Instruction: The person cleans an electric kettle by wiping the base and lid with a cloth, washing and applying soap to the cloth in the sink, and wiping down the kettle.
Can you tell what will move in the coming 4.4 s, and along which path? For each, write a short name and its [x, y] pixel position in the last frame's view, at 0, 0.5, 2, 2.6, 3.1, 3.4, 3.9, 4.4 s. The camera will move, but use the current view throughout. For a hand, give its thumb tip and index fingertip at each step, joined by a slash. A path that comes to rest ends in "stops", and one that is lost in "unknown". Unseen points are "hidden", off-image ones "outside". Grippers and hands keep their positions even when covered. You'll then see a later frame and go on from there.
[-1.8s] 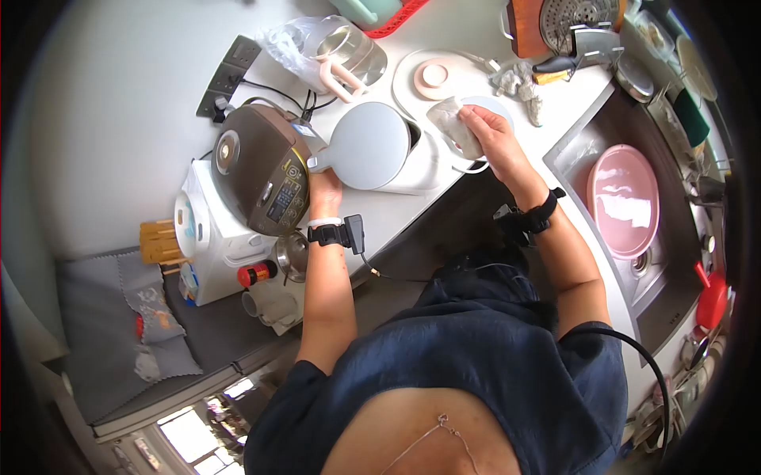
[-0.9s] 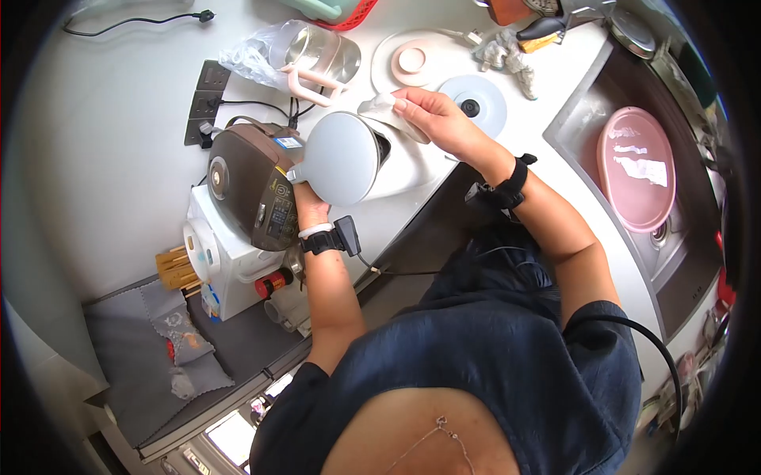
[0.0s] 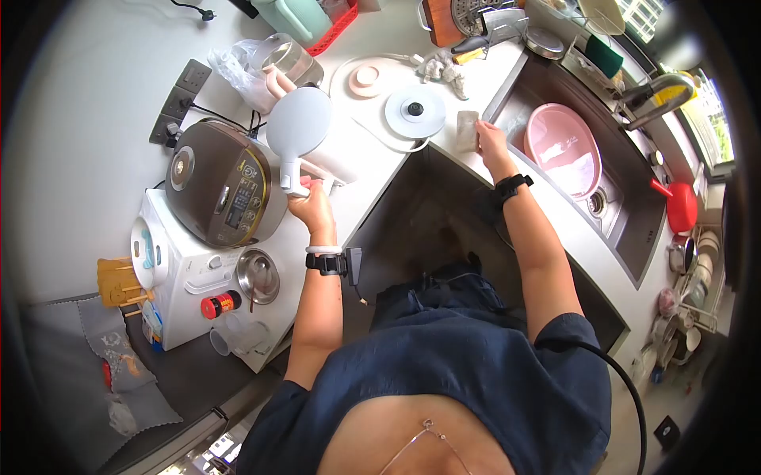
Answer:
white electric kettle with grey-blue lid: [309, 135] [304, 136] [299, 128] [294, 128] [298, 125] [295, 125] [294, 133] [298, 143]
white cloth with blue trim: [441, 71] [440, 68] [330, 84] [285, 122] [326, 111] [316, 138] [298, 124] [300, 151]
left hand: [315, 184]/[307, 178] [317, 181]/[296, 179] [312, 158]/[280, 156] [313, 161]/[287, 158] [312, 155]/[285, 152] [315, 159]/[284, 152] [315, 167]/[279, 156] [313, 169]/[306, 171]
right hand: [474, 122]/[469, 123] [453, 81]/[467, 69] [317, 70]/[322, 78] [264, 125]/[263, 113] [317, 93]/[322, 83] [310, 133]/[313, 96] [274, 111]/[269, 94] [276, 152]/[268, 157]

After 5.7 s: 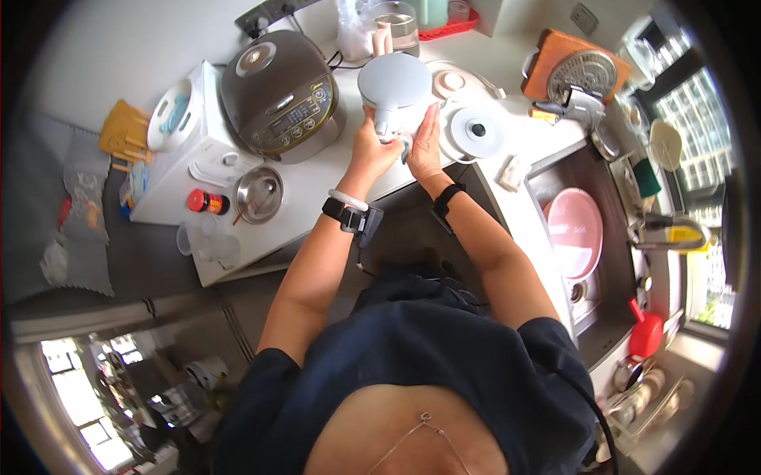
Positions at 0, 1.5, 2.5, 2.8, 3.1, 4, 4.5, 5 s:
white electric kettle with grey-blue lid: [396, 95] [396, 91] [383, 86] [383, 86] [377, 94] [396, 80] [399, 87] [404, 84]
white cloth with blue trim: [409, 146] [411, 122] [436, 78] [344, 151] [327, 139] [375, 100] [393, 124] [345, 84]
left hand: [401, 135]/[378, 102] [390, 137]/[377, 104] [376, 140]/[377, 125] [316, 128]/[341, 117] [308, 134]/[323, 120] [382, 103]/[357, 82] [377, 113]/[378, 108] [350, 65]/[362, 49]
right hand: [402, 134]/[431, 106] [425, 99]/[428, 84] [453, 59]/[454, 53] [338, 149]/[326, 116] [379, 129]/[413, 83] [403, 125]/[421, 85] [415, 123]/[427, 87] [423, 122]/[434, 88]

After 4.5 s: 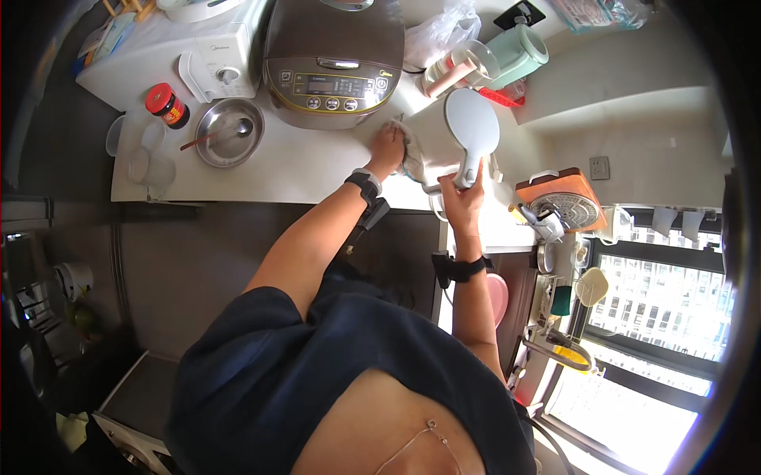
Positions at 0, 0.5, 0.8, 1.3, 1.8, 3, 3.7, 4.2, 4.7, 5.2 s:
white cloth with blue trim: [405, 148] [427, 104] [447, 98] [387, 144] [447, 124] [445, 120] [405, 167] [437, 142] [427, 135] [414, 145]
left hand: [400, 130]/[400, 123] [455, 97]/[465, 87] [447, 89]/[454, 97] [406, 129]/[407, 127] [467, 134]/[471, 117] [474, 90]/[478, 100] [400, 151]/[400, 157] [451, 162]/[452, 138] [446, 170]/[437, 133] [429, 167]/[421, 141]
right hand: [448, 178]/[476, 154] [455, 182]/[480, 158] [450, 186]/[478, 164] [448, 185]/[483, 161] [447, 184]/[484, 159] [456, 192]/[484, 164] [448, 191]/[484, 165] [446, 193]/[484, 166] [441, 187]/[479, 161] [438, 178]/[477, 160]

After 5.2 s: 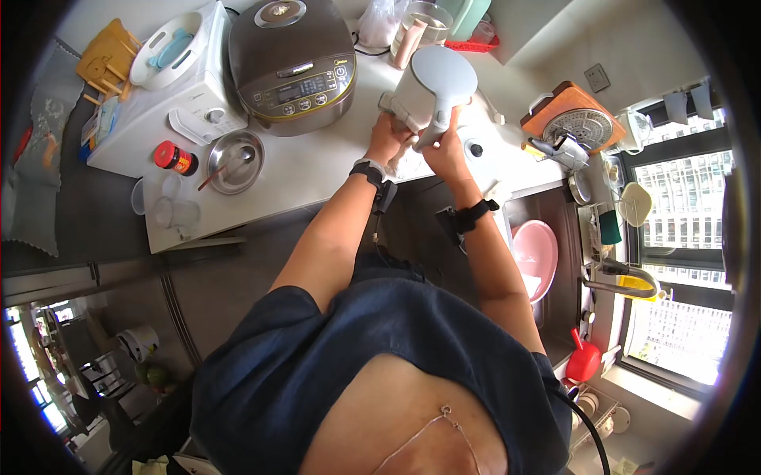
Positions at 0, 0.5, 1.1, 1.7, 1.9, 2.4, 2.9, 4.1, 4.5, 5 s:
white electric kettle with grey-blue lid: [430, 90] [418, 88] [414, 84] [413, 79] [404, 79] [397, 83] [393, 81] stops
white cloth with blue trim: [396, 114] [399, 162] [413, 173] [405, 138] [402, 140] [448, 108] [454, 100] [429, 111] stops
left hand: [417, 129]/[402, 108] [400, 150]/[397, 146] [395, 150]/[383, 148] [425, 120]/[413, 116] [403, 117]/[392, 109] [388, 116]/[384, 111] [385, 116]/[380, 111] stops
right hand: [425, 134]/[456, 104] [416, 142]/[441, 104] [423, 165]/[422, 160] [398, 151]/[413, 133] [410, 157]/[411, 139] [440, 115]/[449, 102] [446, 107]/[453, 93] [431, 105]/[429, 104] stops

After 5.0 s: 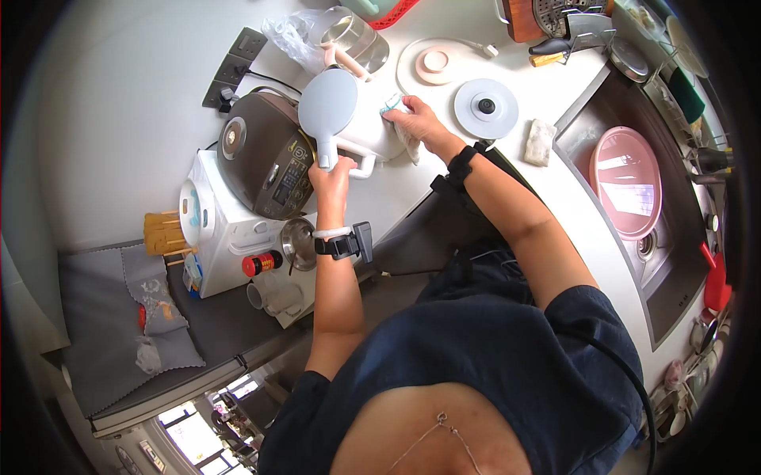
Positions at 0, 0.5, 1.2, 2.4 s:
white electric kettle with grey-blue lid: [345, 114] [342, 114] [344, 118] [360, 131]
white cloth with blue trim: [398, 118] [379, 109] [404, 128] [405, 102]
right hand: [387, 114]/[399, 102] [368, 129]/[384, 101] [405, 144]/[405, 127] [404, 103]/[404, 115]

